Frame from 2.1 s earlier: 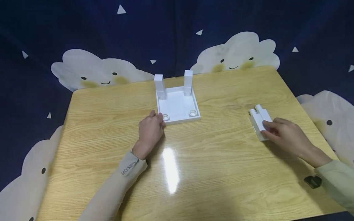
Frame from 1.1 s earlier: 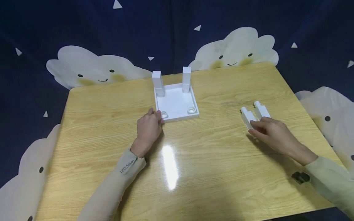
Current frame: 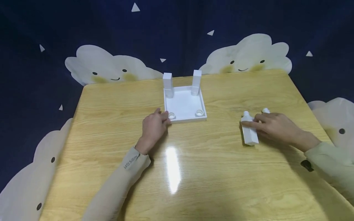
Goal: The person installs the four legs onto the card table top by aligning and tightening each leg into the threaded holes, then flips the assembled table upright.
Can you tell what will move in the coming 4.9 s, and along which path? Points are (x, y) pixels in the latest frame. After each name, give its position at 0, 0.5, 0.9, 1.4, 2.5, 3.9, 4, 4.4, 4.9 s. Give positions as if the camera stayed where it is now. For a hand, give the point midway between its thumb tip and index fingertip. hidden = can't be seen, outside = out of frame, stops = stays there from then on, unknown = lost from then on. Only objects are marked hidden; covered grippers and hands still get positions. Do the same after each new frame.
white square table leg: (249, 129) (210, 114) (195, 111) (182, 112) (173, 108) stops
right hand: (250, 125) (209, 111) (195, 108) (185, 108) (175, 113) (173, 111) (172, 111) (171, 110) (176, 110)

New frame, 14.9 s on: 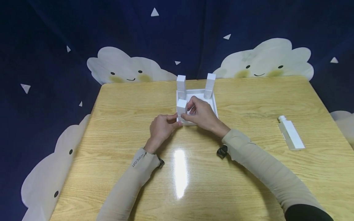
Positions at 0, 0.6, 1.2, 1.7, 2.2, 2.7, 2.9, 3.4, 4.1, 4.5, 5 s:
white square table leg: (291, 133) (291, 133) (291, 133) (291, 133) (291, 133) (291, 133) (291, 133) (292, 137) (292, 137) (291, 136) (272, 128)
right hand: (187, 112) (187, 112) (190, 115) (223, 120) (251, 124) (272, 126) (282, 125) (295, 129) (293, 131) (293, 129) (269, 119)

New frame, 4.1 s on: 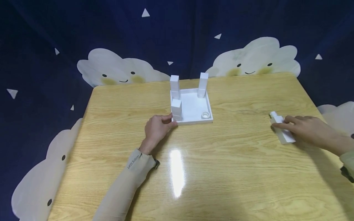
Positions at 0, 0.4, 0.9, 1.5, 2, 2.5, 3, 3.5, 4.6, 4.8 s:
white square table leg: (283, 128) (281, 127) (263, 116) (239, 107) (226, 105) (219, 101) (214, 104) (213, 104) stops
right hand: (284, 126) (283, 124) (261, 115) (237, 104) (224, 103) (217, 107) (215, 110) (212, 112) stops

